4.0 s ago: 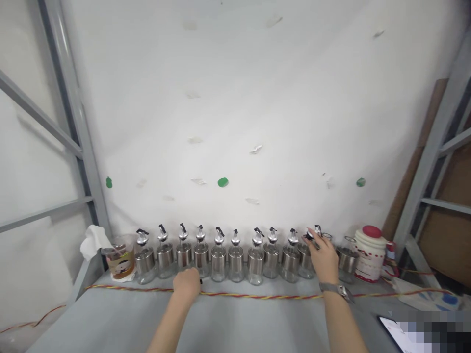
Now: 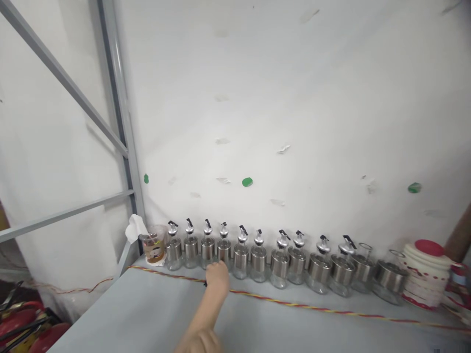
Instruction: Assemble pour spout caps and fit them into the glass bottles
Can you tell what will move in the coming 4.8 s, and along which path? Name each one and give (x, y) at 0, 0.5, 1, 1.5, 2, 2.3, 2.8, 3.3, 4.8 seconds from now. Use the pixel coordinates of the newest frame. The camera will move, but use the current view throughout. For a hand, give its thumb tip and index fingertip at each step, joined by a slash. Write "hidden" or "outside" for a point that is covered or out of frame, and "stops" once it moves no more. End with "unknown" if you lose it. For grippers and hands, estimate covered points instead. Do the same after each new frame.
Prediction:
silver and black pour spout cap: hidden (231, 257) (255, 250) (273, 239) (364, 235) (391, 243) (373, 241) (372, 244) (375, 246)
silver and black pour spout cap: hidden hidden hidden (253, 252) (250, 252) (247, 252) (244, 253) (244, 252) (271, 264)
left hand: (226, 272)/(221, 265) (232, 265)/(233, 258) (251, 247)/(252, 240) (249, 255)/(254, 245) (247, 255)/(251, 248) (245, 254)/(249, 247) (245, 253)/(248, 246) (245, 253)/(248, 246) (271, 258)/(267, 252)

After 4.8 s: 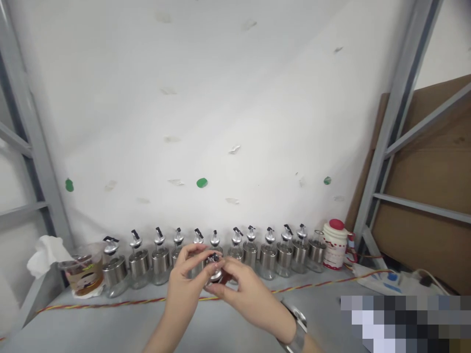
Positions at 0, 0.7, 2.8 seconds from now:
silver and black pour spout cap: (215, 269) (330, 233) hidden
plastic cup of tea with straw: (85, 273) (85, 273) (75, 279)
white paper tissue: (48, 255) (48, 255) (39, 261)
left hand: (216, 262)/(215, 255) (200, 250)/(200, 242) (80, 286)/(47, 288)
right hand: (211, 291)/(205, 278) (329, 229)/(331, 225) unknown

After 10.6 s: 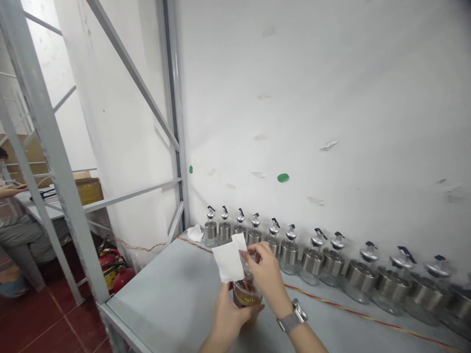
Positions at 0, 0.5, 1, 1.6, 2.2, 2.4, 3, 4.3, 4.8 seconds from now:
white paper tissue: (230, 259) (231, 261) (241, 256) (242, 254) (244, 260) (247, 255) (241, 256) (240, 261) (246, 270)
left hand: (260, 305)/(245, 283) (236, 308)/(236, 293) (238, 259)/(240, 259) (247, 274)/(245, 251) (244, 245)/(248, 258) (246, 240)/(246, 262) (246, 243)/(246, 239) (240, 241)/(245, 244) (257, 309)/(229, 249)
right hand: (245, 251)/(246, 255) (245, 255)/(248, 264) (252, 258)/(252, 245) (248, 264)/(245, 266) (288, 240)/(280, 241) (293, 240)/(285, 241) (249, 274)/(241, 266) (278, 264)/(272, 253) (283, 268)/(276, 258)

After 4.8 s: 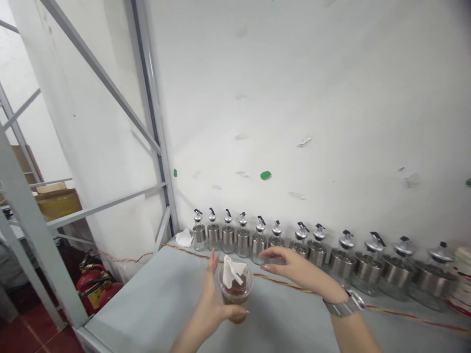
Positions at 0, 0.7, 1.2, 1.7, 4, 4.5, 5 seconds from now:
silver and black pour spout cap: (404, 247) (404, 247) (404, 247) (404, 247) (397, 240) (402, 241) (403, 241)
plastic cup of tea with straw: (236, 292) (192, 242) (180, 234) stops
white paper tissue: (232, 272) (181, 227) (180, 218) stops
glass bottle with steel sleeve: (395, 276) (395, 276) (395, 276) (395, 276) (392, 267) (395, 268) (391, 266)
left hand: (243, 310)/(214, 252) (199, 242)/(181, 229) (189, 226)/(170, 221) (186, 238)/(177, 233) unknown
right hand: (266, 265)/(261, 256) (272, 264)/(267, 256) (272, 262)/(268, 259) (267, 265)/(264, 262) (387, 238)/(404, 242) (394, 239)/(400, 243) (400, 238)/(403, 241)

